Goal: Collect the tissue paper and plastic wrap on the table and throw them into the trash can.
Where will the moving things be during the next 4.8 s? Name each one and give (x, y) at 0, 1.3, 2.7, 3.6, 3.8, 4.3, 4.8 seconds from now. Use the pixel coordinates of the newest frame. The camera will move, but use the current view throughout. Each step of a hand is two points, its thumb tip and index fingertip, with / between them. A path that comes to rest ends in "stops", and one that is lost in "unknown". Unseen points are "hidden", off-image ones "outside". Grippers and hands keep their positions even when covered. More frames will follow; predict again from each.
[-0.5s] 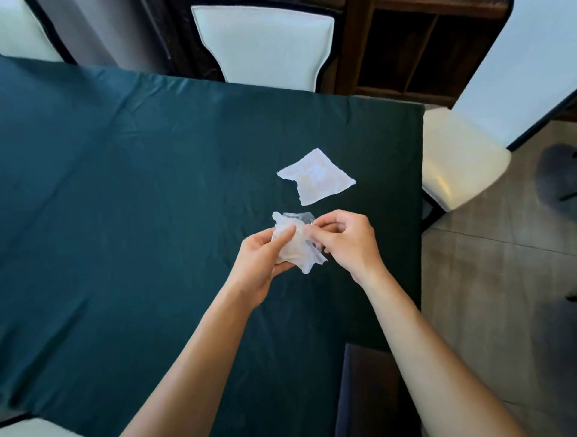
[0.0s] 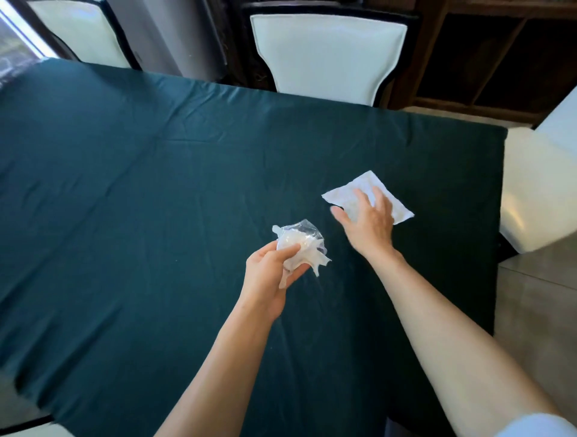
crumpled tissue and plastic wrap bunch: (301, 248) outside outside outside outside outside outside
white tissue sheet: (368, 198) outside outside outside outside outside outside
left hand: (298, 252)/(306, 246) outside outside outside outside outside outside
right hand: (333, 213)/(354, 197) outside outside outside outside outside outside

